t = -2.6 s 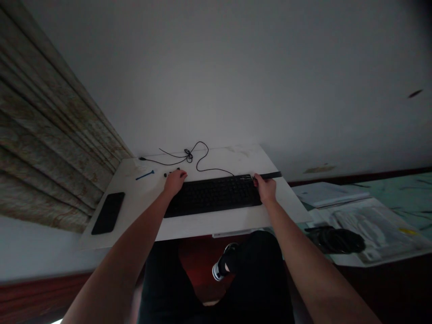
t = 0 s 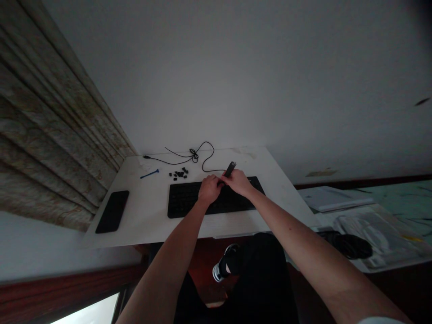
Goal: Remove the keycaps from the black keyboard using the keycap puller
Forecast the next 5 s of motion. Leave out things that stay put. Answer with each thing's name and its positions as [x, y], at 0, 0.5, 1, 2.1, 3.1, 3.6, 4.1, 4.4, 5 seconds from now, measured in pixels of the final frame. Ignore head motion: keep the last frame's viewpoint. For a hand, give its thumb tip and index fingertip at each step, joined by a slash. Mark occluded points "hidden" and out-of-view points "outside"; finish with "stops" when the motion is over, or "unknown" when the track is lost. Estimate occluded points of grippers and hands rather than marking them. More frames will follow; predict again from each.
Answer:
long black keycap puller tool: [229, 171] [229, 159] [278, 179] [276, 178] [242, 171] [234, 169] [236, 171] [234, 172] [240, 155]
black keycap: hidden [221, 180] [217, 177] [191, 177] stops
left hand: [222, 185]/[221, 184] [221, 182]/[221, 182] [217, 179]/[219, 178] [211, 177]/[216, 174] [228, 185]/[228, 179] [223, 183]/[226, 183] stops
right hand: [221, 178]/[222, 181] [221, 168]/[221, 170] [263, 175]/[263, 180] [262, 177]/[262, 183] [233, 174]/[234, 179] [227, 176]/[230, 181] [226, 177]/[226, 178] [225, 178]/[225, 180] [231, 164]/[231, 165]

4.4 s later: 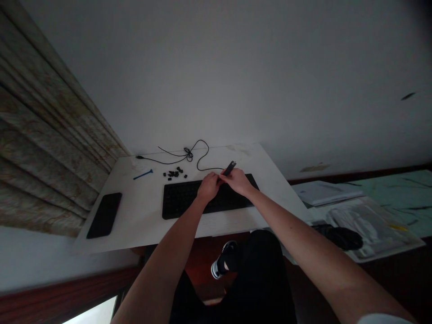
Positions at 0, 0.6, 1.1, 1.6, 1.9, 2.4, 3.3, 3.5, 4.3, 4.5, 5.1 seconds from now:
long black keycap puller tool: [228, 170] [234, 153] [272, 175] [270, 176] [269, 175] [269, 176] [237, 166] [234, 166] [232, 167] [230, 168] [240, 153]
black keycap: hidden [219, 179] [216, 176] [191, 167] hidden hidden hidden hidden hidden hidden hidden
left hand: [222, 181]/[221, 183] [220, 180]/[220, 180] [216, 176]/[218, 175] [193, 167]/[195, 168] [184, 173]/[185, 172] [212, 175]/[217, 169] [227, 182]/[227, 175] [224, 181]/[226, 179] [226, 182]/[225, 182] [226, 182]/[224, 182] [224, 178]/[224, 178]
right hand: [220, 177]/[220, 178] [225, 163]/[225, 163] [257, 173]/[257, 178] [256, 175]/[256, 180] [256, 174]/[256, 180] [256, 174]/[256, 180] [229, 171]/[231, 175] [226, 172]/[229, 176] [222, 176]/[224, 177] [223, 176]/[223, 178] [230, 162]/[230, 162]

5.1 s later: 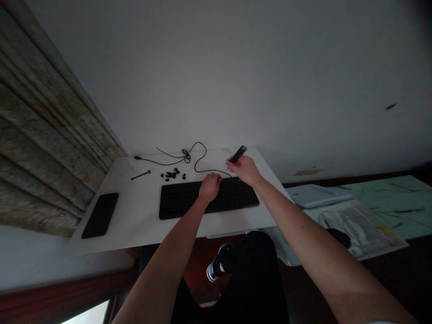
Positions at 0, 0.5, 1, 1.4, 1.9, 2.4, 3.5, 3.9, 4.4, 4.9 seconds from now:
long black keycap puller tool: [237, 156] [266, 180] [266, 179] [266, 180] [267, 181] [240, 169] [234, 171] [233, 169] [233, 169] [265, 168]
black keycap: [220, 179] [219, 177] [184, 168] hidden hidden hidden hidden hidden hidden hidden
left hand: [221, 179]/[221, 180] [219, 177]/[221, 177] [186, 169]/[188, 168] [203, 176]/[208, 170] [223, 185]/[224, 180] [227, 185]/[225, 178] [229, 184]/[224, 181] [226, 182]/[225, 182] stops
right hand: [226, 164]/[227, 164] [252, 177]/[252, 181] [252, 177]/[252, 182] [253, 178]/[253, 182] [254, 177]/[255, 180] [231, 172]/[233, 175] [227, 177]/[227, 178] [227, 175]/[227, 180] [227, 172]/[227, 176] [250, 169]/[252, 172]

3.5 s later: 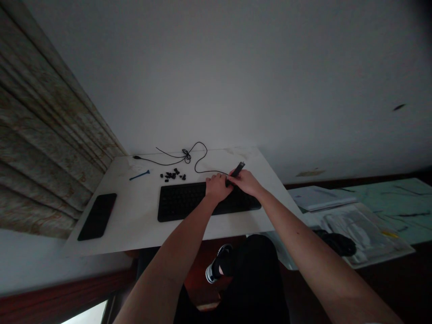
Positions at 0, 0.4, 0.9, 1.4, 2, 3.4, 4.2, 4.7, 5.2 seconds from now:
long black keycap puller tool: [236, 173] [234, 171] [234, 171] [268, 170] [270, 179] [270, 179] [269, 179] [270, 179] [271, 175]
black keycap: hidden hidden hidden [225, 180] [209, 172] hidden hidden hidden hidden
left hand: [229, 186]/[225, 183] [227, 184]/[226, 184] [227, 184]/[226, 183] [225, 181]/[225, 182] [209, 173]/[209, 174] [203, 180]/[205, 181] [186, 177]/[183, 181] [221, 183]/[225, 182] [229, 185]/[226, 182]
right hand: [228, 179]/[228, 180] [227, 177]/[228, 181] [228, 174]/[228, 178] [252, 171]/[253, 174] [257, 178]/[256, 183] [257, 177]/[256, 182] [255, 178]/[255, 183] [258, 177]/[257, 182] [256, 174]/[257, 178]

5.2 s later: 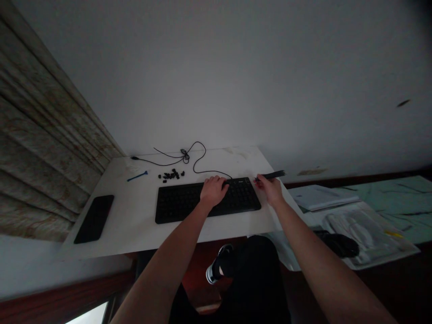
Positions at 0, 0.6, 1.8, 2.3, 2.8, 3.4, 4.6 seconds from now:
long black keycap puller tool: [271, 176] [242, 171] [239, 173] [260, 164] [270, 183] [269, 183] [259, 176]
black keycap: hidden hidden hidden [228, 181] [226, 177] [160, 178] hidden
left hand: [228, 186]/[225, 183] [227, 187]/[226, 183] [230, 184]/[229, 184] [228, 181]/[229, 180] [225, 176]/[227, 175] [161, 179]/[163, 176] [155, 199]/[161, 193]
right hand: [256, 174]/[257, 178] [232, 176]/[235, 180] [229, 178]/[230, 179] [244, 167]/[245, 169] [256, 181]/[256, 185] [255, 181]/[255, 187] [243, 176]/[245, 179]

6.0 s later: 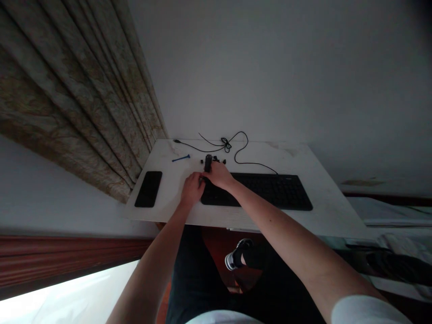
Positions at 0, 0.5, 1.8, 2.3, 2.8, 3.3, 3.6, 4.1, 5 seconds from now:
long black keycap puller tool: [208, 165] [212, 168] [208, 169] [210, 166] [209, 167] [209, 167] [209, 167] [223, 149] [328, 186]
left hand: [202, 182]/[204, 178] [205, 181]/[206, 180] [205, 180]/[207, 179] [203, 178]/[207, 179] [204, 179]/[206, 178] [205, 179]/[208, 172] [205, 180]/[208, 173] [207, 177]/[209, 173] [203, 171]/[203, 173]
right hand: [203, 173]/[205, 172] [205, 175]/[205, 175] [202, 175]/[204, 176] [206, 172]/[205, 174] [204, 172]/[205, 174] [204, 172]/[206, 174] [204, 173]/[205, 175] [211, 158]/[211, 161] [310, 180]/[307, 184]

